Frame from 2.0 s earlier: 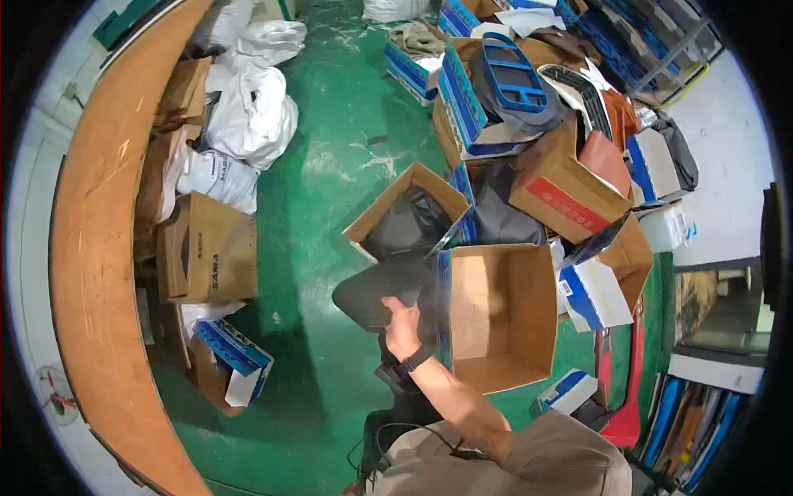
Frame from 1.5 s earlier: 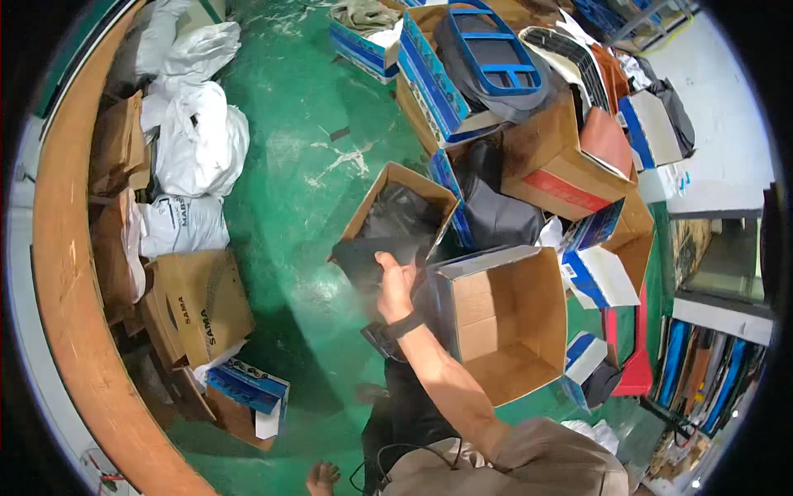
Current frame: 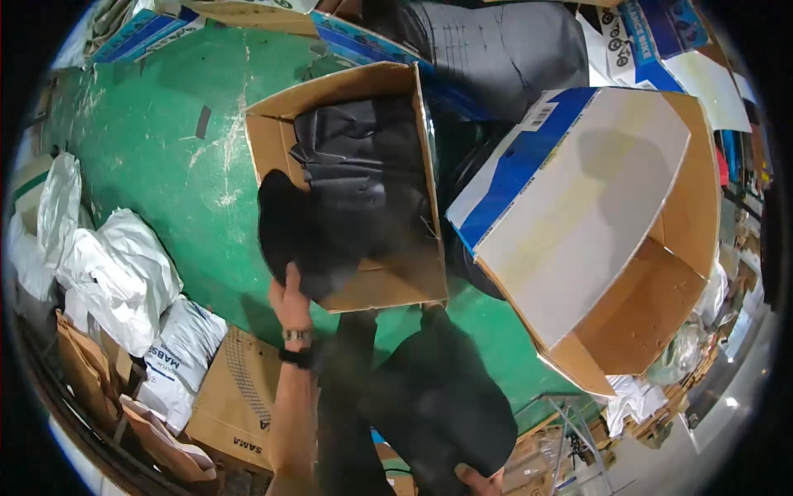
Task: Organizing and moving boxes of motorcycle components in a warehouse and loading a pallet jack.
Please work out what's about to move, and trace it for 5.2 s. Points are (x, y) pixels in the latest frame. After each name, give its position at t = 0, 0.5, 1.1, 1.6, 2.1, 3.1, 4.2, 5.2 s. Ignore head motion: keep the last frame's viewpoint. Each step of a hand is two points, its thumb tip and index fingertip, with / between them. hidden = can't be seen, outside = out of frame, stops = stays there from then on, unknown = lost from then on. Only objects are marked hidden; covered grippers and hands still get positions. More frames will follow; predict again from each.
stack of black leather seat cover panels: (446, 403) (462, 401) (446, 393) (438, 389) (429, 385) (429, 390) (438, 387) (438, 385)
black leather seat cover piece: (304, 236) (289, 240) (364, 182) (361, 173) (341, 164) (352, 174) (353, 150) (330, 180)
left hand: (291, 265)/(292, 267) (282, 276)/(283, 256) (327, 213)/(320, 209) (311, 124)/(302, 121) (361, 218)/(378, 191) (370, 236)/(373, 234) (319, 133)/(315, 140) (371, 220)/(368, 216)

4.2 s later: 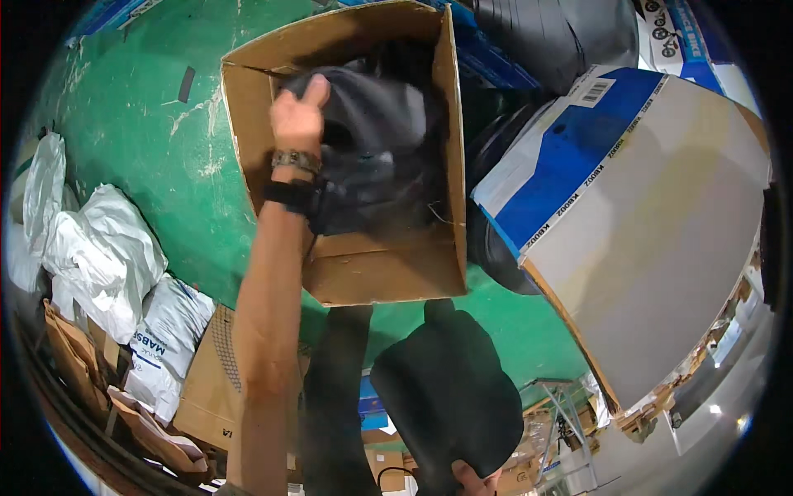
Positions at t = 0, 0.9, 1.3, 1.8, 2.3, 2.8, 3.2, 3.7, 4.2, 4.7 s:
stack of black leather seat cover panels: (450, 394) (451, 393) (456, 400) (459, 406) (454, 413) (459, 405) (457, 409) (455, 414) (455, 402) (449, 387)
black leather seat cover piece: (362, 112) (334, 144) (322, 159) (214, 188) (229, 181) (244, 170) (180, 148) (366, 288) (328, 91) (328, 90)
left hand: (323, 87)/(317, 96) (379, 194)/(375, 188) (290, 173)/(287, 160) (206, 212)/(205, 195) (166, 200)/(189, 188) (187, 194)/(198, 176) (134, 251)/(145, 212) (358, 340)/(376, 314) (286, 128)/(257, 108) (370, 204)/(369, 187)
right hand: (460, 465)/(471, 443) (459, 461)/(472, 436) (463, 474)/(475, 444) (462, 477)/(480, 447) (462, 475)/(477, 444) (465, 473)/(483, 444) (463, 472)/(482, 444) (460, 479)/(477, 450) (455, 472)/(469, 446) (451, 452)/(467, 432)

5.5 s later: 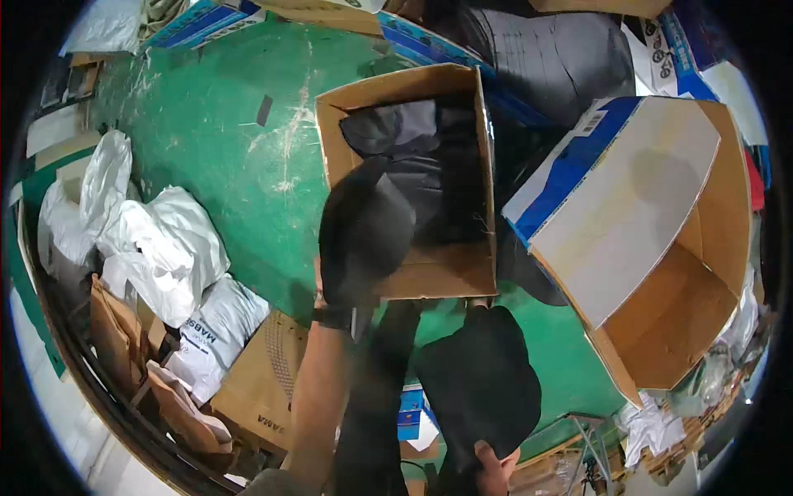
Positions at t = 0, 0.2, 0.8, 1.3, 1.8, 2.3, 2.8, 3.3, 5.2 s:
stack of black leather seat cover panels: (481, 387) (482, 394) (483, 396) (474, 403) (435, 390) (478, 387) (498, 392) (490, 381) (485, 370)
black leather seat cover piece: (365, 229) (354, 250) (394, 228) (414, 169) (414, 169) (408, 157) (416, 166) (429, 171) (430, 151)
left hand: (329, 226)/(356, 215) (324, 244)/(354, 231) (339, 224)/(379, 215) (376, 269)/(393, 272) (370, 332)/(373, 323) (399, 213)/(373, 202) (466, 200)/(450, 194) (430, 230)/(424, 230) (444, 191)/(423, 173)
right hand: (483, 446)/(497, 427) (483, 453)/(503, 428) (483, 462)/(505, 440) (469, 473)/(486, 450) (439, 462)/(475, 422) (478, 457)/(496, 445) (491, 450)/(518, 454) (483, 445)/(510, 443) (480, 434)/(504, 422)

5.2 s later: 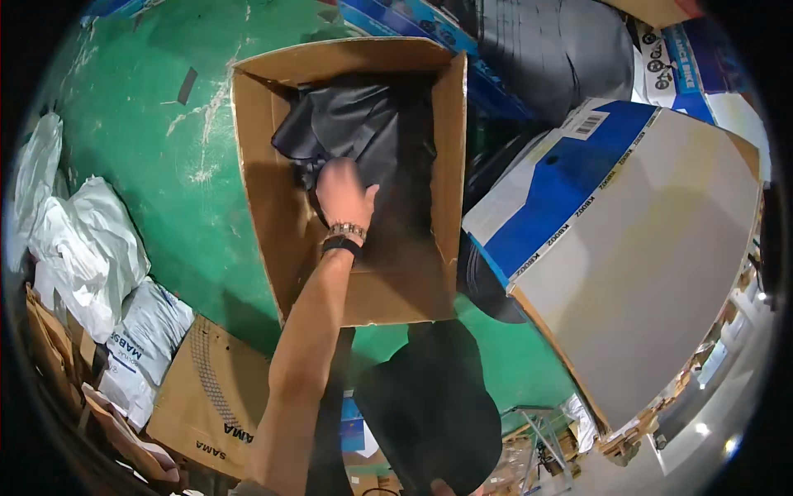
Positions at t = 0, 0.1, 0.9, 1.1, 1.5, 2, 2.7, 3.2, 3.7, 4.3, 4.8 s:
stack of black leather seat cover panels: (431, 409) (428, 408) (428, 401) (428, 399) (435, 403) (432, 409) (434, 431) (432, 414) (428, 433) (422, 447) (381, 455)
black leather seat cover piece: (357, 139) (356, 131) (377, 65) (377, 65) (377, 65) (377, 65) hidden hidden hidden hidden hidden
black leather seat cover piece: hidden hidden hidden (415, 213) (434, 232) (398, 161) (345, 159) (349, 157) (335, 159) (342, 169) (342, 169)
left hand: (372, 187)/(347, 165) (376, 184)/(355, 155) (386, 167)/(373, 149) (389, 215)/(385, 193) (419, 240)/(410, 196) (381, 162)/(360, 126) (335, 284)/(326, 264) (322, 180)/(299, 183) (304, 209)/(286, 207) (275, 379)/(348, 375) (305, 458)/(303, 419)
right hand: (437, 485)/(460, 460) (431, 483)/(460, 460) (433, 478)/(446, 454) (435, 480)/(448, 456) (436, 480)/(443, 462) (440, 480)/(451, 458) outside/(462, 483) outside/(455, 475) outside/(460, 481) outside outside/(455, 480)

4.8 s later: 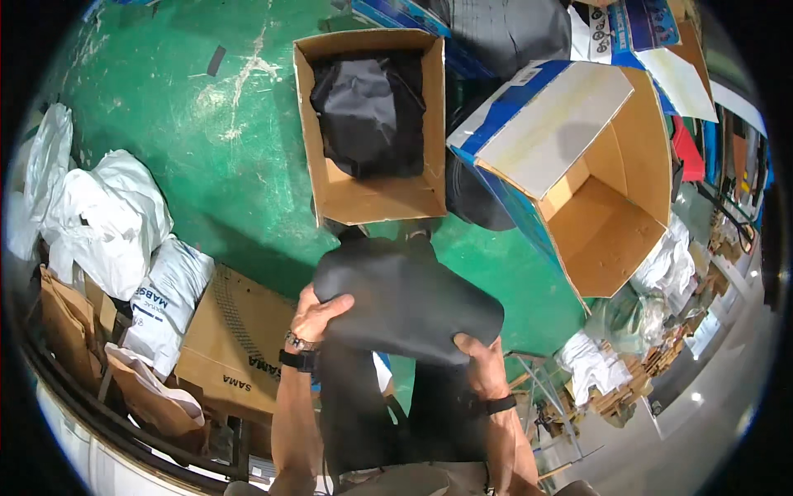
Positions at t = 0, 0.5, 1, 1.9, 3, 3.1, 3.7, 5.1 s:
stack of black leather seat cover panels: (406, 298) (369, 248) (375, 256) (385, 184) (340, 86) stops
open cardboard box of black leather pieces: (372, 126) (372, 126) (372, 126) (372, 126) (372, 126) (372, 126) (372, 126) (351, 86)
left hand: (350, 299)/(346, 276) (321, 266)/(322, 258) (331, 283)/(325, 264) (332, 187)/(327, 168) (334, 146)/(333, 118) (319, 227)/(317, 204) (302, 238)/(292, 229) (306, 144)/(305, 145)
right hand: (460, 337)/(464, 312) (402, 281)/(408, 260) (413, 285)/(415, 269) (434, 223)/(442, 203) (335, 249)/(332, 233) (376, 285)/(372, 276) (469, 310)/(462, 313) (416, 169)/(419, 157)

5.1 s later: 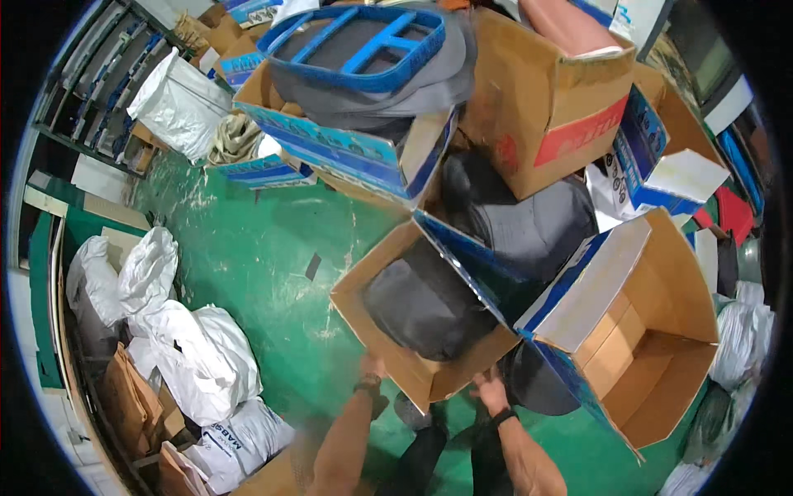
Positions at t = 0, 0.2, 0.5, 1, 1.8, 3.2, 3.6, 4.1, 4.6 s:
left hand: (391, 356)/(390, 356) (395, 402)/(396, 400) (391, 445)/(401, 447) (338, 492)/outside (310, 450)/(311, 447) (246, 372)/(257, 372) (324, 444)/(326, 436) (334, 461)/(340, 462) outside
right hand: (482, 377)/(486, 366) (478, 440)/(480, 428) (524, 491)/(526, 481) outside (519, 495)/(516, 488) outside (555, 482)/(550, 475) (538, 494)/(535, 486) outside

